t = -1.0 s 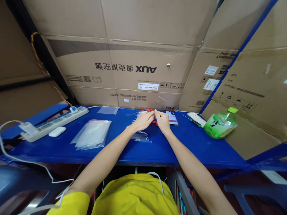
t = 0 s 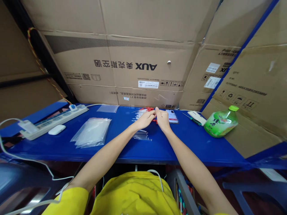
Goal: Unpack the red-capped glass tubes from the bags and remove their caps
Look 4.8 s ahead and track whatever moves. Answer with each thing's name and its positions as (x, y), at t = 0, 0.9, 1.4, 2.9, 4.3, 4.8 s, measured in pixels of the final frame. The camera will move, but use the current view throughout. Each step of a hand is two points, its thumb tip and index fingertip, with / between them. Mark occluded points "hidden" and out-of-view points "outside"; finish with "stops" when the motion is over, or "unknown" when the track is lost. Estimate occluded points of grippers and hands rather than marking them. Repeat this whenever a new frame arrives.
small red cap: hidden hidden hidden hidden (153, 111) (140, 101)
left hand: (154, 115)/(158, 118) (155, 115)/(157, 115) (154, 115)/(157, 116) (155, 115)/(160, 116) (155, 111)/(153, 117) (142, 101)/(144, 101)
right hand: (157, 107)/(156, 117) (158, 107)/(158, 117) (157, 107)/(158, 118) (155, 108)/(153, 116) (164, 105)/(162, 112) (160, 107)/(156, 109)

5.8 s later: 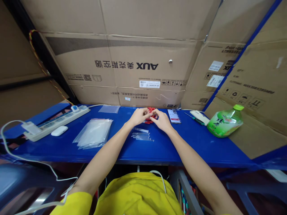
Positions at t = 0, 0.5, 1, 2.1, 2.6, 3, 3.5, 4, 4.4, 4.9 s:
small red cap: (150, 114) (168, 111) (167, 121) hidden hidden hidden hidden hidden hidden hidden
clear glass tube: hidden hidden hidden (151, 120) (152, 119) (154, 112) (152, 111) (152, 112) (152, 113) (151, 110)
left hand: (152, 114)/(148, 116) (151, 123)/(151, 122) (149, 124)/(151, 122) (148, 124)/(147, 121) (147, 124)/(146, 121) (150, 120)/(148, 115) (152, 113)/(152, 115) (152, 115)/(152, 116) (152, 115)/(152, 118) (151, 111)/(151, 115)
right hand: (151, 118)/(151, 115) (167, 114)/(167, 114) (169, 121)/(168, 120) (157, 121)/(155, 119) (158, 119)/(155, 119) (160, 110)/(158, 111) (154, 114)/(153, 112) (153, 115)/(152, 114) (153, 115)/(152, 116) (152, 115)/(151, 111)

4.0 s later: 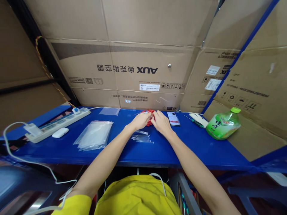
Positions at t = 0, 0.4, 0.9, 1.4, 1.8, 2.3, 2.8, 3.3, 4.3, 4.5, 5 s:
left hand: (152, 117)/(151, 119) (152, 117)/(152, 120) (151, 113)/(151, 118) (151, 114)/(151, 118) (152, 114)/(151, 120) (153, 110)/(151, 116) (147, 105)/(150, 107) (153, 117)/(155, 119) (155, 118)/(156, 121) stops
right hand: (153, 118)/(152, 117) (153, 118)/(152, 118) (152, 117)/(151, 113) (152, 118)/(151, 116) (153, 117)/(152, 117) (156, 114)/(156, 110) (153, 112)/(154, 118) (157, 111)/(157, 120) (160, 109)/(161, 119) (160, 109)/(161, 120) (156, 110)/(160, 120)

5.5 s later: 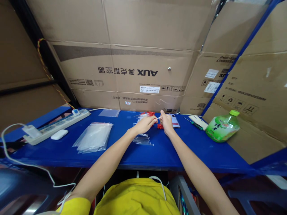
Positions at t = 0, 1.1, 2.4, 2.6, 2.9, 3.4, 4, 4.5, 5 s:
clear glass tube: (158, 118) (155, 117) (159, 118) (157, 116) (156, 116) (156, 117) (157, 115) (166, 115) (144, 130)
small red cap: hidden hidden hidden hidden hidden hidden (154, 116) (147, 108) (142, 112)
left hand: (158, 120)/(157, 124) (154, 120)/(158, 121) (159, 119)/(158, 124) (156, 114)/(156, 121) (155, 117)/(154, 119) (153, 119)/(152, 122) (154, 116)/(154, 117) (149, 110)/(148, 109) (144, 112)/(144, 113)
right hand: (161, 110)/(164, 120) (156, 113)/(155, 123) (161, 110)/(164, 120) (159, 111)/(161, 120) (158, 112)/(159, 121) (157, 114)/(158, 123) (162, 110)/(156, 117) (168, 108)/(163, 116) (142, 132)/(143, 130)

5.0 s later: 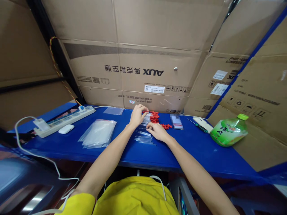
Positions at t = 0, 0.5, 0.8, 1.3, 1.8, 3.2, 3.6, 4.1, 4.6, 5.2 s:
small red cap: (146, 111) (148, 112) (153, 116) (164, 116) (166, 122) hidden hidden hidden hidden hidden
red-capped glass tube: hidden hidden hidden hidden hidden (147, 104) (159, 115) (158, 117) (160, 117) (161, 117)
left hand: (148, 112)/(148, 112) (150, 112)/(149, 112) (154, 114)/(151, 115) (153, 126)/(153, 126) (149, 130)/(152, 129) (149, 104)/(147, 101) (158, 116)/(159, 115) (156, 121)/(159, 122) (158, 119)/(159, 123) (161, 119)/(160, 123)
right hand: (145, 131)/(146, 130) (147, 126)/(147, 127) (153, 120)/(154, 118) (165, 117)/(166, 118) (165, 122)/(167, 124) (159, 115)/(161, 122) (163, 112)/(162, 121) (159, 114)/(159, 124) (162, 112)/(162, 122) (163, 112)/(164, 122)

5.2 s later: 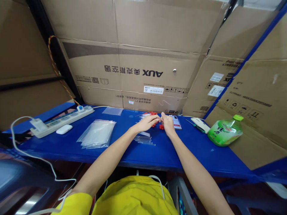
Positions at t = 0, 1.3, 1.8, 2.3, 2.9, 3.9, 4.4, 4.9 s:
right hand: (162, 113)/(163, 123) (161, 114)/(163, 124) (159, 114)/(161, 123) (158, 115)/(157, 124) (161, 113)/(163, 122) (164, 112)/(166, 120) (165, 112)/(164, 122) (163, 114)/(163, 123)

